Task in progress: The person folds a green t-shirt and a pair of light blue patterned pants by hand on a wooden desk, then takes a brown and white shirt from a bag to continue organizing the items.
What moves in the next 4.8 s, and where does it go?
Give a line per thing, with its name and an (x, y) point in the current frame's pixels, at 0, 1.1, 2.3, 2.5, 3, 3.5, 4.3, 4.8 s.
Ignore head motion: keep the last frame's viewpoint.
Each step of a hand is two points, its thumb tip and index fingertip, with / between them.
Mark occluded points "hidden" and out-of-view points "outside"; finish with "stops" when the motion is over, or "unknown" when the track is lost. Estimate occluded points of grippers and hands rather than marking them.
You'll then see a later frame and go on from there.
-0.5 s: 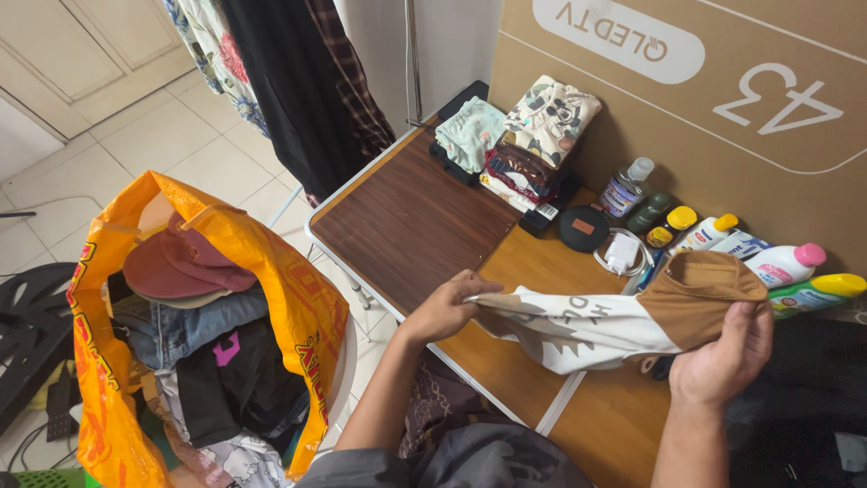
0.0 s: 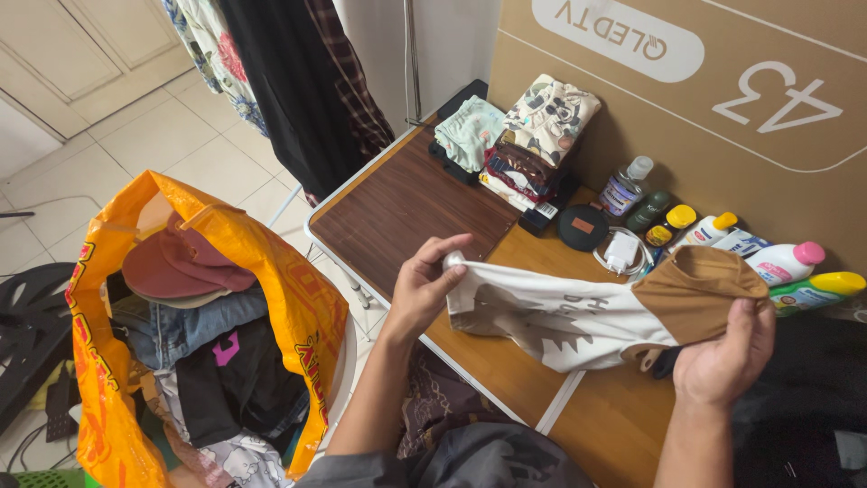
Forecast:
brown and white shirt: (603, 312) (570, 320) (569, 320) (569, 319) (570, 321) (570, 322) (567, 320) (563, 330)
left hand: (465, 270)/(469, 246) (455, 259)/(454, 261) (453, 263)/(461, 265) (455, 266)/(461, 261) (455, 265)/(461, 261) (456, 266)/(462, 262) (456, 267)/(463, 265) (472, 304)/(476, 273)
right hand: (747, 301)/(736, 279) (686, 300)/(696, 280) (694, 289)/(685, 279) (693, 290)/(684, 279) (692, 291)/(683, 280) (693, 292)/(680, 282) (692, 292)/(680, 283) (669, 300)/(657, 288)

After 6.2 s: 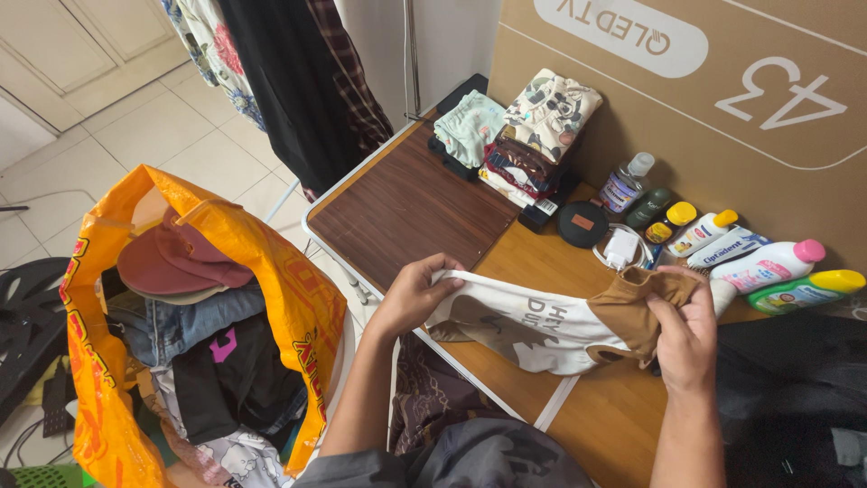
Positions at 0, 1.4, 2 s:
brown and white shirt: (562, 323) (545, 278) (506, 328)
left hand: (463, 281)/(462, 277) (432, 281)/(443, 267) (469, 283)/(469, 261)
right hand: (654, 296)/(664, 270) (651, 338)/(632, 313) (534, 308)/(538, 293)

